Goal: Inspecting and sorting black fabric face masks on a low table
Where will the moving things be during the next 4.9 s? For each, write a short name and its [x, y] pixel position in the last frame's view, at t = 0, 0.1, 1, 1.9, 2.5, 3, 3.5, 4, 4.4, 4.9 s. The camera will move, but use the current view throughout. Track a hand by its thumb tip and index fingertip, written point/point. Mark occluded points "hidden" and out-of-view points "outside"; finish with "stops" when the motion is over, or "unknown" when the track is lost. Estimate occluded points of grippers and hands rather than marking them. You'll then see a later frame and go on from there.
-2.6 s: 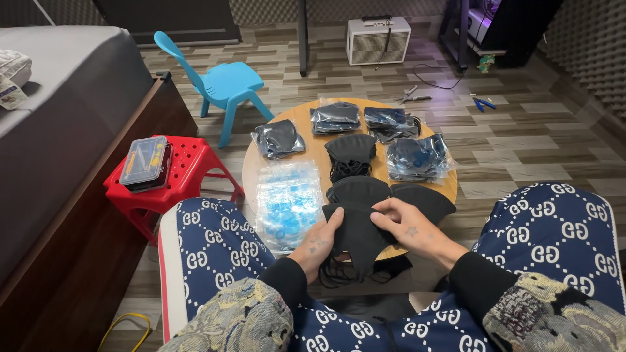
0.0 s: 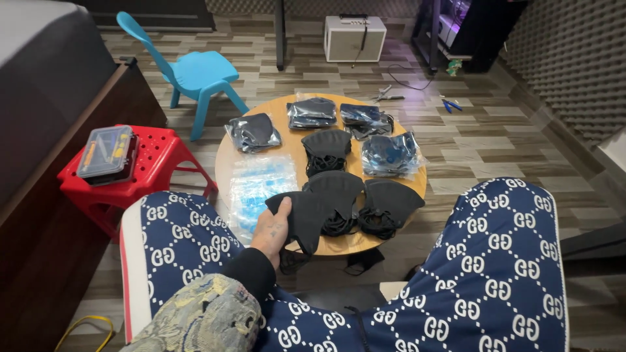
stack of black fabric masks: [301, 217] [303, 218] [308, 228] [317, 237] [326, 231] [332, 227] [334, 227] [309, 224] stops
black fabric mask: [394, 198] [394, 198] [389, 198] [328, 234] [327, 227] hidden hidden hidden hidden hidden
left hand: [286, 194]/[279, 205] [292, 192]/[286, 204] [296, 203]/[289, 213] [322, 207]/[313, 213] [299, 175]/[315, 200] [302, 187]/[321, 189] [309, 192]/[324, 193] [301, 213]/[297, 219] [305, 211]/[297, 214] [309, 211]/[299, 216]

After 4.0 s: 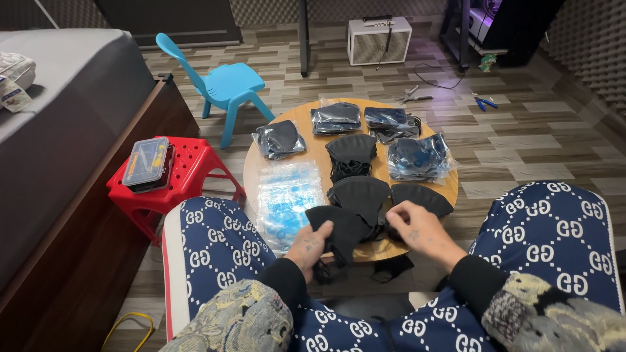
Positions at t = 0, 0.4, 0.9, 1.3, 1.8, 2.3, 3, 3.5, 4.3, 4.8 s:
stack of black fabric masks: [338, 229] [342, 228] [342, 230] [337, 224] [330, 220] [352, 235] [361, 233] [364, 227] [360, 235] [344, 233]
black fabric mask: [424, 198] [424, 198] [416, 201] [423, 189] [358, 227] [359, 229] hidden hidden hidden hidden
left hand: [330, 218]/[326, 223] [335, 216]/[327, 219] [339, 216]/[329, 220] [332, 208]/[322, 216] [342, 213]/[338, 219] [354, 212]/[351, 219] [348, 195]/[345, 205] [332, 193]/[348, 195] [359, 220]/[350, 220] [336, 220]/[329, 226]
right hand: [389, 217]/[390, 217] [424, 207]/[437, 202] [440, 205]/[459, 198] [458, 181]/[455, 175] [390, 216]/[389, 213] [381, 222]/[386, 222] [380, 211]/[377, 223] [381, 209]/[373, 226] [374, 210]/[373, 227] [422, 211]/[438, 199]

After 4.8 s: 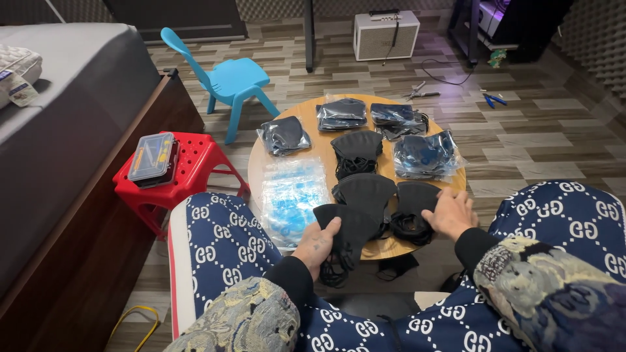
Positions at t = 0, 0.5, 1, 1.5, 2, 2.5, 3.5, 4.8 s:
stack of black fabric masks: [347, 231] [351, 232] [347, 231] [343, 223] [349, 227] [361, 230] [370, 226] [354, 228]
black fabric mask: [417, 198] [421, 201] [423, 195] [402, 215] [364, 234] [366, 232] hidden hidden
left hand: [339, 218]/[332, 223] [344, 217]/[338, 222] [342, 216]/[336, 221] [336, 206]/[330, 213] [358, 213]/[352, 217] [348, 199]/[347, 216] [342, 194]/[355, 191] [349, 210]/[340, 217]
right hand: [425, 209]/[442, 197] [441, 204]/[465, 194] [458, 187]/[455, 185] [415, 195]/[412, 191] [390, 220]/[391, 211] [389, 221]/[387, 234] [384, 203]/[383, 227] [439, 205]/[463, 194]

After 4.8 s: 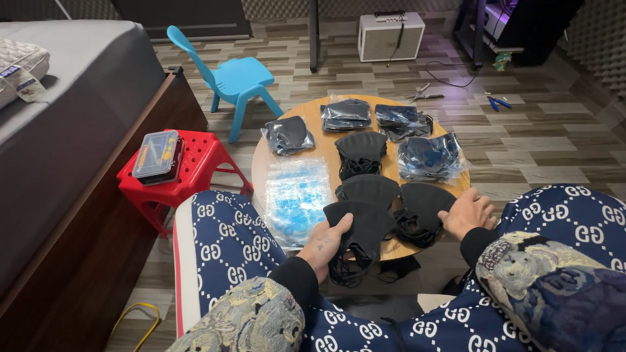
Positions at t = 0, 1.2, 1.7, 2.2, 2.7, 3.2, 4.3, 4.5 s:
stack of black fabric masks: [359, 230] [350, 228] [365, 231] [372, 232] [376, 224] [374, 221] [359, 231] [360, 231]
black fabric mask: [425, 202] [368, 236] [367, 228] hidden hidden hidden hidden hidden
left hand: [355, 212]/[345, 219] [360, 210]/[348, 216] [347, 175]/[357, 203] [360, 202]/[357, 216] [350, 194]/[361, 193] [345, 193]/[355, 190] [354, 217]/[345, 220] [355, 218]/[346, 221]
right hand: [443, 210]/[468, 199] [394, 223]/[392, 225] [394, 221]/[393, 220] [392, 212]/[387, 224] [391, 206]/[388, 227] [391, 204]/[390, 223] [435, 217]/[458, 205] [437, 214]/[465, 203]

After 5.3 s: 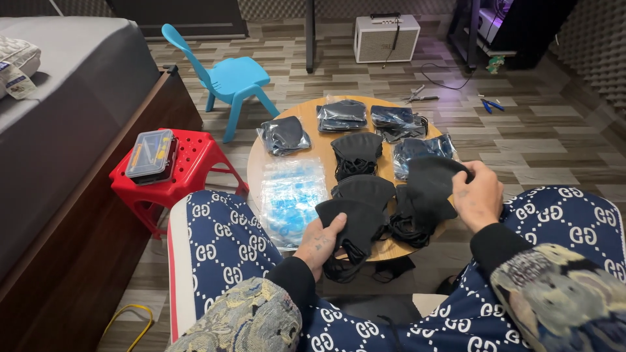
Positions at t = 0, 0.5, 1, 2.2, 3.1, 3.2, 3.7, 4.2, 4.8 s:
stack of black fabric masks: [351, 227] [342, 218] [358, 231] [372, 229] [357, 230] [351, 229] [356, 230] [354, 229] [340, 218]
black fabric mask: [434, 184] [365, 233] [368, 228] hidden hidden hidden hidden hidden hidden
black fabric mask: hidden [429, 198] [429, 198] [429, 198] [429, 198] [429, 198] [420, 203] [426, 197] [386, 225]
left hand: [348, 210]/[337, 215] [351, 213]/[339, 215] [351, 197]/[346, 212] [341, 196]/[355, 197] [353, 218]/[343, 219] [350, 216]/[338, 218] [353, 216]/[341, 219] [352, 216]/[339, 218] [347, 209]/[337, 212]
right hand: [465, 173]/[460, 168] [389, 219]/[385, 219] [388, 219]/[386, 215] [387, 207]/[383, 226] [401, 203]/[402, 209] [424, 205]/[427, 202] [438, 216]/[458, 204] [457, 191]/[456, 188] [400, 213]/[397, 211]

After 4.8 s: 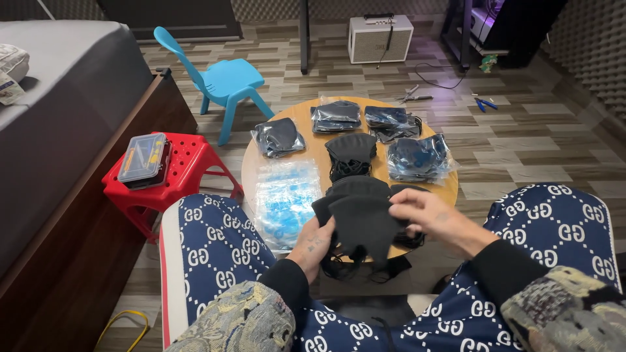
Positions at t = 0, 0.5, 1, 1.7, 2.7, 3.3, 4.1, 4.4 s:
stack of black fabric masks: [335, 217] [355, 230] [362, 232] [367, 227] [348, 228] [349, 229] [347, 228] [345, 226]
left hand: [341, 208]/[332, 211] [357, 209]/[346, 211] [348, 196]/[341, 213] [334, 190]/[353, 190] [343, 211]/[335, 215] [342, 211]/[330, 214] [342, 211]/[331, 214] [332, 214]/[337, 215]
right hand: [395, 211]/[391, 209] [383, 215]/[388, 218] [379, 207]/[385, 206] [380, 203]/[378, 227] [403, 199]/[403, 204] [421, 215]/[429, 213] [435, 198]/[440, 198] [464, 171]/[467, 167]

